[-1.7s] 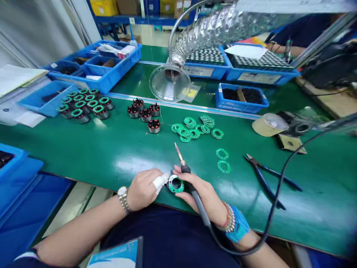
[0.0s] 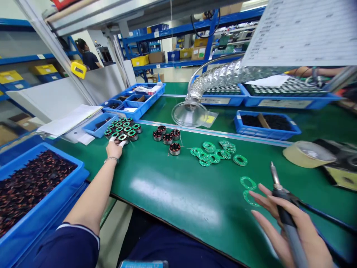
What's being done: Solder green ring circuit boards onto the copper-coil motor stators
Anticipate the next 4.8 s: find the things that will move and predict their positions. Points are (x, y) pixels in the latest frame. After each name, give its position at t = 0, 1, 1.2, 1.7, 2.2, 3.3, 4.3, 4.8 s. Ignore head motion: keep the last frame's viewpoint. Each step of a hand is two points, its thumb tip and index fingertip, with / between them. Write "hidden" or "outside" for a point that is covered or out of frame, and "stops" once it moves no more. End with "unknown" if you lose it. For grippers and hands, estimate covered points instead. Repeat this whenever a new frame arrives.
soldering iron: hidden (234, 216) (231, 218) (226, 216) (219, 218) (203, 213) (201, 212) (215, 218)
copper-coil motor stator: (175, 149) (182, 193) (181, 194) (191, 204) stops
green ring circuit board: (251, 198) (219, 203) (217, 202) (214, 201) hidden (214, 202) stops
left hand: (126, 141)/(118, 135) (178, 205)/(178, 180) (179, 206)/(179, 182) (188, 214)/(190, 192) (178, 207)/(181, 201) (176, 195)/(180, 190) (171, 188)/(169, 190) (188, 209)/(188, 190)

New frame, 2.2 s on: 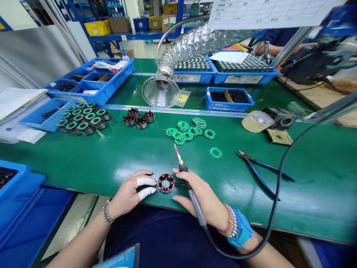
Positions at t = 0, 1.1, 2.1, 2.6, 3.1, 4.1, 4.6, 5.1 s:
soldering iron: (190, 189) (177, 188) (175, 189) (186, 191) (273, 182) (198, 187) (199, 186) (207, 187)
blue-handled cutting pliers: (260, 170) (260, 170) (260, 170) (260, 170) (258, 168) (186, 177) (187, 176) (193, 177)
left hand: (154, 190)/(157, 183) (151, 179)/(155, 173) (144, 173)/(143, 176) (164, 189)/(163, 171) (162, 173)/(162, 166) (165, 170)/(163, 170) (165, 169)/(163, 169) (174, 169)/(172, 169)
right hand: (175, 195)/(174, 176) (166, 191)/(163, 178) (165, 190)/(161, 178) (174, 190)/(176, 170) (250, 175)/(268, 161) (187, 182)/(184, 173) (189, 181)/(187, 172) (195, 183)/(193, 172)

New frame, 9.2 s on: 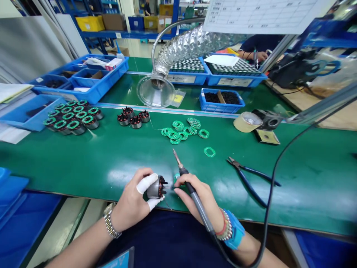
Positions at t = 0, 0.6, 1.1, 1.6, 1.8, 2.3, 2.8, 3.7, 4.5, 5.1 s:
soldering iron: (192, 193) (229, 201) (222, 199) (219, 199) (219, 199) (219, 199) (222, 198) (206, 186) (208, 184) (183, 185)
copper-coil motor stator: (156, 187) (161, 179) (165, 176) (165, 176) (165, 176) (165, 177) (165, 176) (164, 181) (164, 184) (162, 184)
green ring circuit board: (177, 180) (177, 180) (177, 180) (177, 180) (177, 180) (177, 180) (177, 180) (187, 177) (187, 183) (168, 183)
left hand: (158, 192)/(159, 176) (163, 184)/(167, 172) (168, 183)/(172, 170) (168, 182)/(172, 169) (168, 182)/(172, 169) (167, 182)/(171, 168) (167, 182)/(171, 169) (172, 193)/(168, 169) (171, 197)/(168, 176) (169, 195)/(168, 173)
right hand: (180, 189)/(179, 186) (212, 195)/(207, 184) (205, 193)/(201, 190) (202, 193)/(199, 189) (202, 194)/(199, 189) (202, 194)/(199, 189) (206, 192)/(202, 187) (194, 178)/(190, 171) (189, 191)/(191, 169) (163, 194)/(166, 173)

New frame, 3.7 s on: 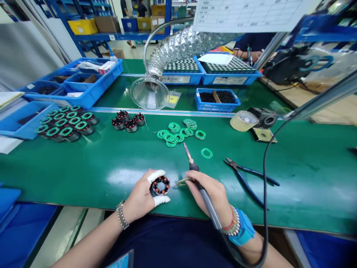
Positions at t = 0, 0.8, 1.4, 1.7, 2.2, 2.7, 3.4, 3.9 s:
soldering iron: (202, 191) (203, 190) (178, 192) (174, 192) (197, 180) (174, 190) stops
green ring circuit board: (184, 182) (186, 187) (167, 188) (164, 188) (178, 178) (166, 185) (167, 193) (166, 191)
right hand: (190, 183)/(185, 176) (184, 197)/(186, 173) (158, 202)/(161, 179) (154, 204)/(158, 180) (172, 183)/(177, 164) (154, 197)/(158, 175) (161, 209)/(156, 183) (158, 209)/(156, 181)

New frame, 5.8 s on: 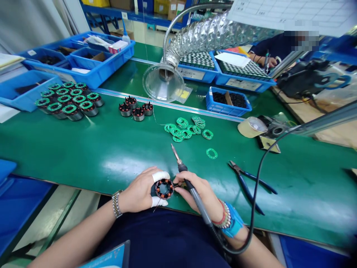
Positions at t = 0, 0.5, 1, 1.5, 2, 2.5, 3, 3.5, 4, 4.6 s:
soldering iron: (192, 191) (189, 192) (210, 192) (179, 190) (187, 189) (188, 188) (186, 189) (184, 188) (183, 189) (183, 192)
green ring circuit board: (180, 185) (184, 188) (189, 192) (168, 184) (170, 186) (167, 184) (166, 189) stops
right hand: (178, 186)/(175, 178) (180, 187)/(173, 181) (192, 204)/(195, 179) (160, 192)/(167, 174) (171, 202)/(170, 177) (163, 197)/(167, 175) (170, 200)/(165, 179) (165, 206)/(167, 176) (166, 202)/(166, 179) (168, 197)/(165, 179)

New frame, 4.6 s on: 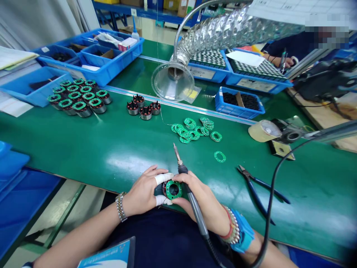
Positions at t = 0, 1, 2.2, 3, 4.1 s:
soldering iron: (190, 195) (193, 194) (224, 204) (229, 204) (190, 196)
left hand: (173, 203)/(175, 177) (169, 185)/(165, 188) (167, 186)/(164, 188) (167, 186)/(163, 188) (167, 188)/(166, 187)
right hand: (174, 199)/(173, 181) (175, 201)/(178, 178) (202, 198)/(194, 192) (207, 198)/(198, 190) (170, 197)/(175, 180)

